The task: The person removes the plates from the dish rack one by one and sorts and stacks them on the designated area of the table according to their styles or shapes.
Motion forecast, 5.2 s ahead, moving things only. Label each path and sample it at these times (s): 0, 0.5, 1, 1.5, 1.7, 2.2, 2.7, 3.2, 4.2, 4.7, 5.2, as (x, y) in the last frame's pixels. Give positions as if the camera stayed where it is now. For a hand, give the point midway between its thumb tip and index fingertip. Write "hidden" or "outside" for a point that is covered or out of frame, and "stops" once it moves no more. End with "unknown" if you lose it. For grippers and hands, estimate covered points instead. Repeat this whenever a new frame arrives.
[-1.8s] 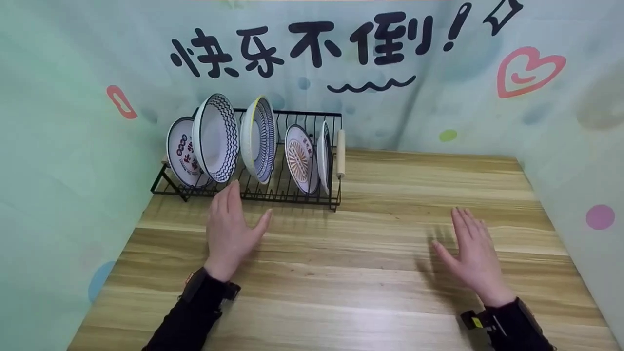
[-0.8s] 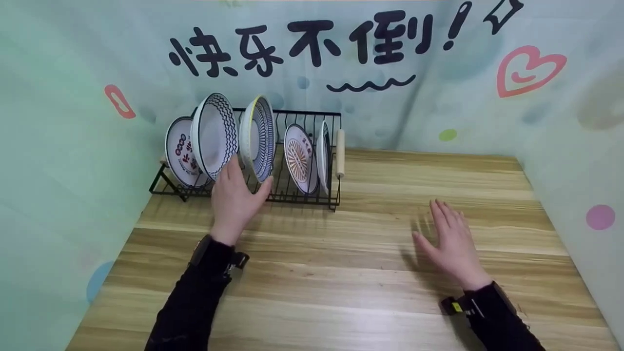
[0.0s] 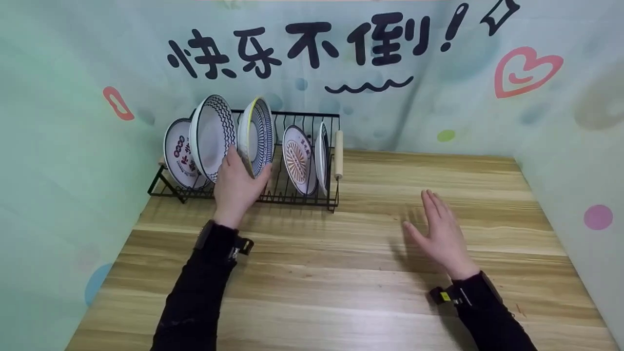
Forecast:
yellow-rimmed blue striped plate: (256, 140) (257, 140) (256, 141) (257, 140) (257, 141) (254, 139) (244, 131) (233, 116) (266, 134) (295, 154) (322, 173)
left hand: (249, 148) (251, 153) (250, 155) (247, 154) (246, 155) (242, 152) (233, 150) (223, 141) (245, 158) (271, 174) (294, 187)
right hand: (414, 201) (407, 196) (399, 195) (390, 193) (385, 193) (379, 192) (372, 189) (374, 186) stops

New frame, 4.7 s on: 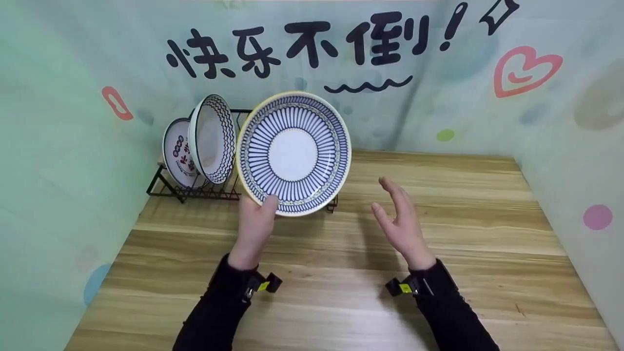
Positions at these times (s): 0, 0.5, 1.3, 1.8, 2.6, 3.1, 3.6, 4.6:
yellow-rimmed blue striped plate: (293, 154) (321, 173) (344, 189) (350, 192) (370, 199) (390, 198) (405, 198) (433, 198)
left hand: (270, 174) (293, 187) (318, 203) (322, 201) (342, 211) (322, 209) (308, 206) (280, 201)
right hand: (377, 184) (376, 185) (382, 189) (386, 192) (410, 194) (428, 197) (442, 199) (467, 205)

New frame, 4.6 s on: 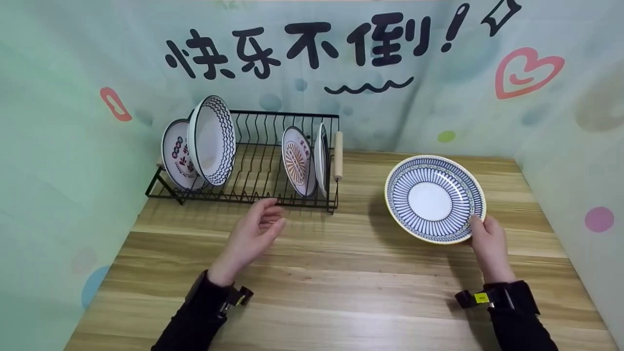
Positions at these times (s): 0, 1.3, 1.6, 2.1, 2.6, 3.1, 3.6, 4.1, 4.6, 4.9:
yellow-rimmed blue striped plate: (434, 200) (468, 201) (474, 201) (480, 202) stops
left hand: (280, 203) (227, 185) (210, 179) (185, 170) (182, 170) (190, 168) (193, 166) (195, 163) (193, 159) (192, 158)
right hand: (468, 208) (496, 216) (501, 220) (508, 223) (513, 218) (509, 218) (504, 222) (519, 222) (516, 214) (506, 212)

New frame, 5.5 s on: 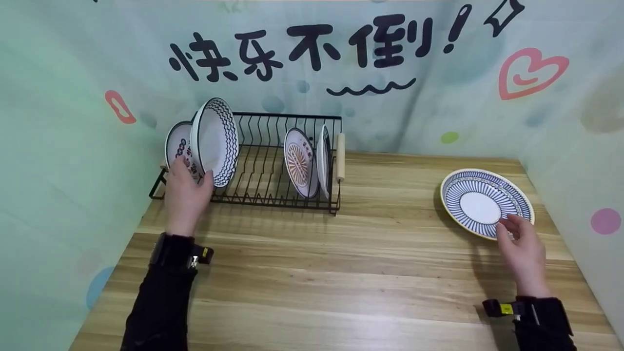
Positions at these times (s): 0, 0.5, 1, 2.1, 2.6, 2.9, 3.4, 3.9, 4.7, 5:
right hand: (502, 212) (487, 211) (472, 212) (454, 209) (445, 208) (439, 207) (431, 206) (424, 205) (414, 206) (415, 204)

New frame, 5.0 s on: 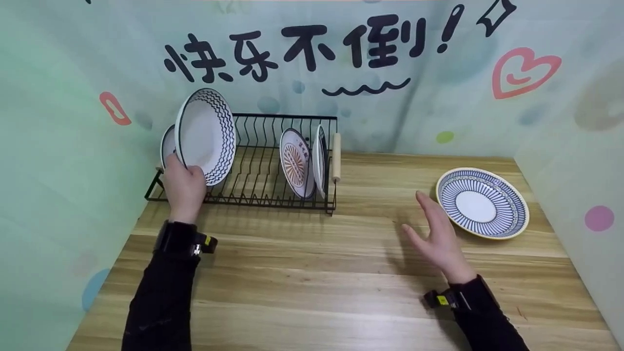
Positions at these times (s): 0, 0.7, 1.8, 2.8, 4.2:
white plate with black wavy border: (206, 137) (209, 126) (249, 144) (304, 168) (346, 198)
left hand: (184, 155) (189, 148) (229, 168) (278, 187) (314, 202)
right hand: (410, 203) (409, 199) (402, 194) (396, 194) (394, 197)

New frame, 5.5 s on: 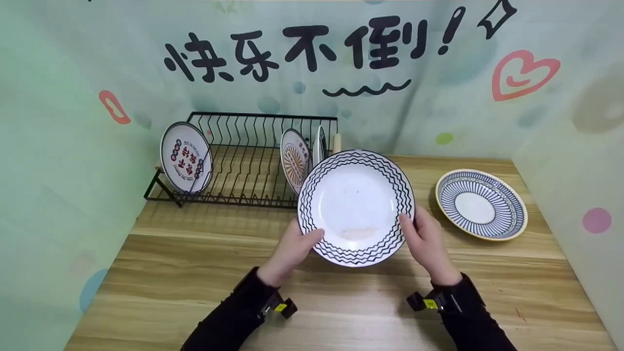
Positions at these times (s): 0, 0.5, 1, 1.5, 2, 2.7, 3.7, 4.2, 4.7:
white plate with black wavy border: (356, 208) (359, 208) (365, 209) (379, 199) (390, 192) (404, 187) (425, 183) (434, 185) (443, 188)
left hand: (324, 213) (327, 211) (332, 206) (324, 207) (313, 199) (288, 182) (272, 176) (265, 174) (264, 170)
right hand: (398, 205) (402, 206) (408, 203) (422, 196) (431, 192) (442, 191) (459, 194) (467, 196) (477, 202)

